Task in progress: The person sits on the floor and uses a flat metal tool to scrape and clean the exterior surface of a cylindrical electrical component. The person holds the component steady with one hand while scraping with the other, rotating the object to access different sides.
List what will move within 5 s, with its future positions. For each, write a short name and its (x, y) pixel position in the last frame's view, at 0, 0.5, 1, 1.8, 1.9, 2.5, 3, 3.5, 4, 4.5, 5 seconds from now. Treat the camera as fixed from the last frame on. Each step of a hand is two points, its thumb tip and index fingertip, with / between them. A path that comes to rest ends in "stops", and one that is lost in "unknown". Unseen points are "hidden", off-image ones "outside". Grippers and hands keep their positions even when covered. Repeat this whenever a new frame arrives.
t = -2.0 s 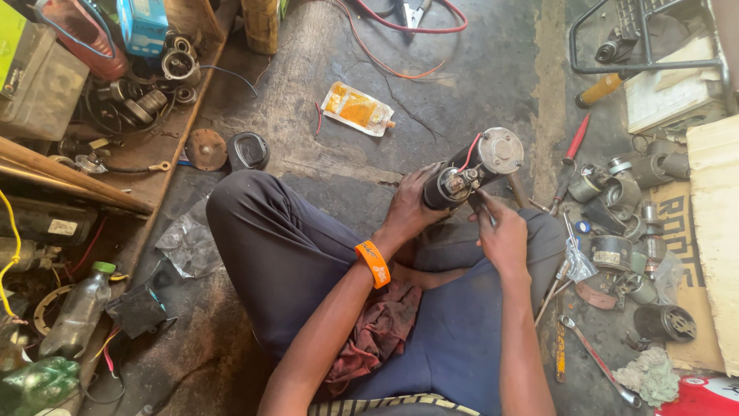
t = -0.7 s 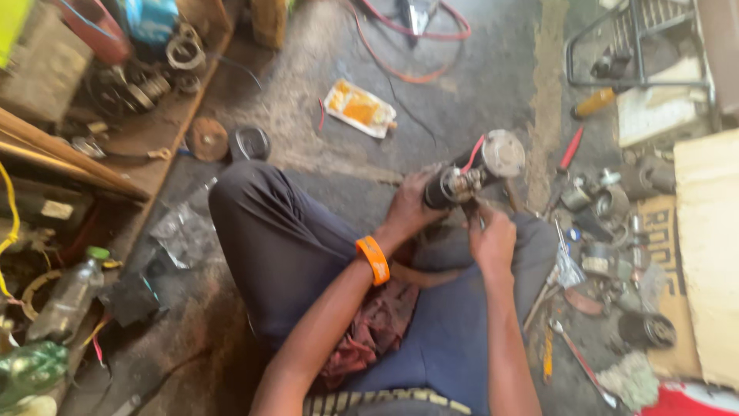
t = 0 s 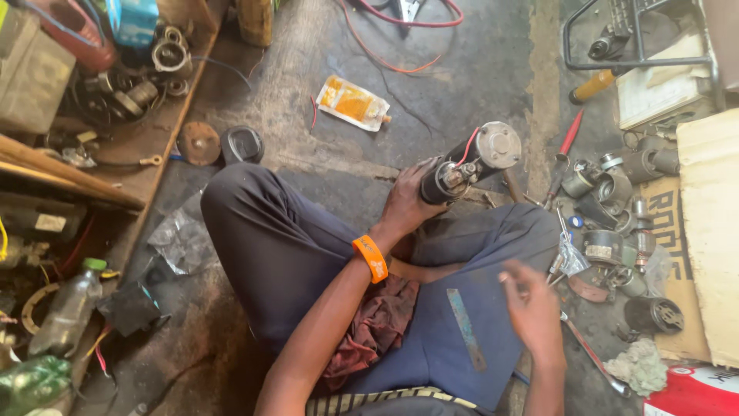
black and silver starter motor: (471, 164) (465, 160) (467, 163) (462, 162) (460, 161) (457, 160) stops
flat blue metal blade: (466, 329) (466, 329) (466, 329) (481, 204) (472, 196) (467, 192) (459, 199) (459, 203) (461, 199) stops
left hand: (445, 204)/(435, 156) (444, 201)/(438, 157) (446, 201)/(435, 153) (445, 204)/(431, 156) (443, 203)/(430, 154) (446, 208)/(430, 156) (445, 209)/(431, 159) (446, 207)/(432, 167) (446, 205)/(435, 174) stops
right hand: (500, 278)/(510, 266) (529, 198)/(549, 201) (491, 275)/(532, 259) (482, 194)/(484, 186) (476, 186)/(488, 172) (469, 183)/(484, 167) (463, 190)/(480, 174) stops

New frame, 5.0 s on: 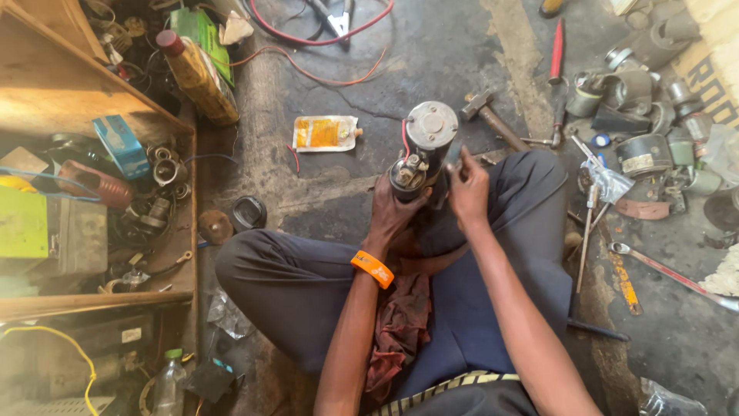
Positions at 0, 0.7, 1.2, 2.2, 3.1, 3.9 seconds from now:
flat blue metal blade: (446, 176) (435, 241) (463, 217) (456, 213) (457, 209) (465, 205)
left hand: (431, 194)/(408, 168) (431, 193)/(399, 152) (432, 197)/(395, 150) (425, 193)/(395, 150) (421, 191)/(401, 158) (421, 191)/(400, 162)
right hand: (449, 170)/(460, 148) (434, 230)/(435, 213) (459, 197)/(455, 179) (430, 191)/(425, 202) (432, 195)/(428, 201) (438, 194)/(435, 201)

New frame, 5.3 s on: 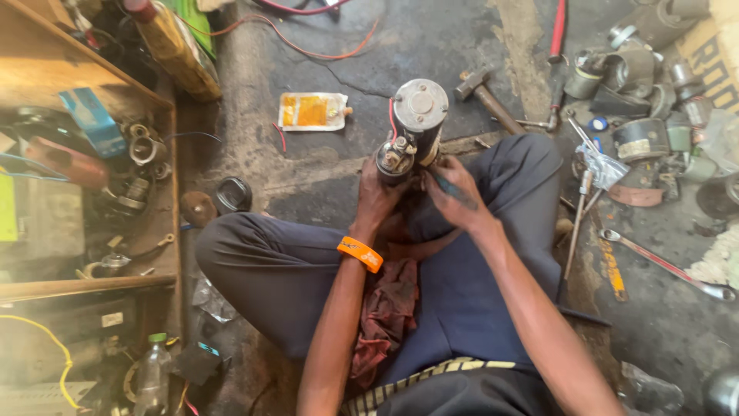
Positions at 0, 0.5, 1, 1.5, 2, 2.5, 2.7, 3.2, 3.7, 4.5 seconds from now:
flat blue metal blade: (450, 188) (445, 195) (462, 191) (434, 202) (434, 203) (443, 191) (439, 196) (448, 201) (448, 198) (450, 195)

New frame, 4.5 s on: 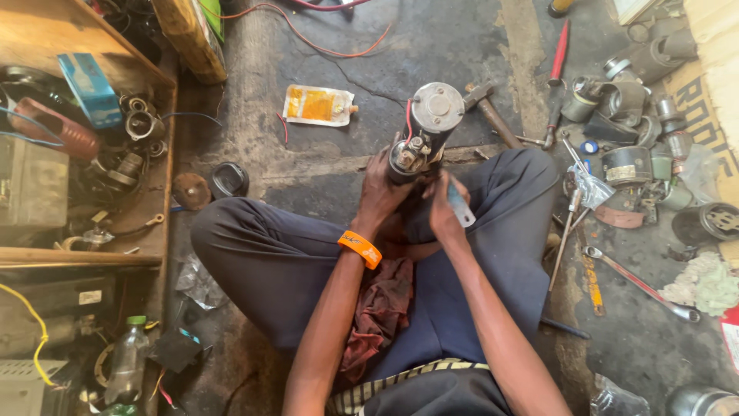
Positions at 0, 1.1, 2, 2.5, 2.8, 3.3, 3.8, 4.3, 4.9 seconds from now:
right hand: (443, 172)/(431, 188) (437, 179)/(432, 184) (438, 179)/(436, 186) (435, 177)/(430, 186) (434, 178)/(427, 189) (445, 180)/(436, 187) (440, 182)/(445, 162) (449, 175)/(444, 162) (449, 176)/(438, 188)

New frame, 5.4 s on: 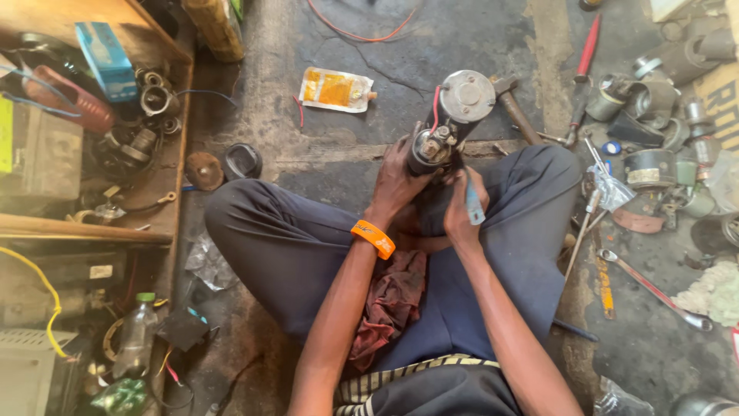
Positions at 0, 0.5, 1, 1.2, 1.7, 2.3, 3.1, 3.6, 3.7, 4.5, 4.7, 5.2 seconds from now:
flat blue metal blade: (471, 195) (465, 200) (447, 202) (447, 199) (447, 202) (461, 192) (466, 197) (474, 191) (480, 177) (476, 184) (480, 178) (475, 185)
right hand: (460, 170)/(451, 174) (458, 172)/(449, 180) (446, 179)/(440, 186) (443, 177)/(435, 186) (446, 178)/(437, 185) (453, 175)/(445, 177) (460, 172)/(448, 182) (463, 164)/(452, 179) (466, 159)/(456, 176) (469, 160)/(456, 175) (467, 159)/(455, 179) (463, 167)/(450, 171)

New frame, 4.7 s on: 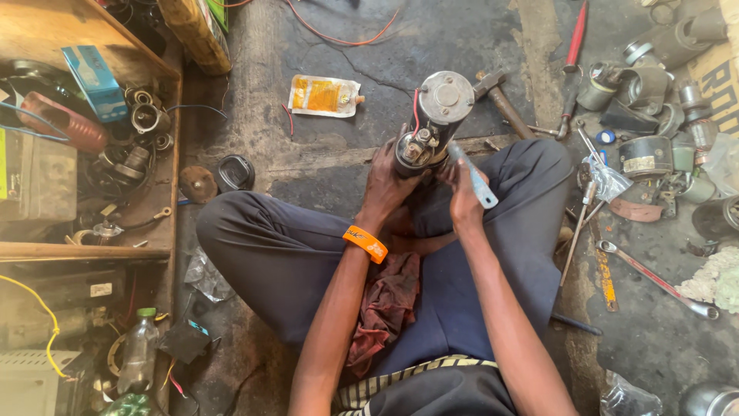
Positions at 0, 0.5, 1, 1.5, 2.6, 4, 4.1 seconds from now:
flat blue metal blade: (475, 178) (470, 186) (477, 174) (483, 175) (485, 175) (496, 162) (496, 164)
right hand: (460, 160)/(450, 180) (457, 168)/(444, 173) (462, 157)/(463, 152) (459, 155)/(464, 143) (457, 158)/(458, 149) (457, 146)/(457, 143) (455, 149)/(457, 142)

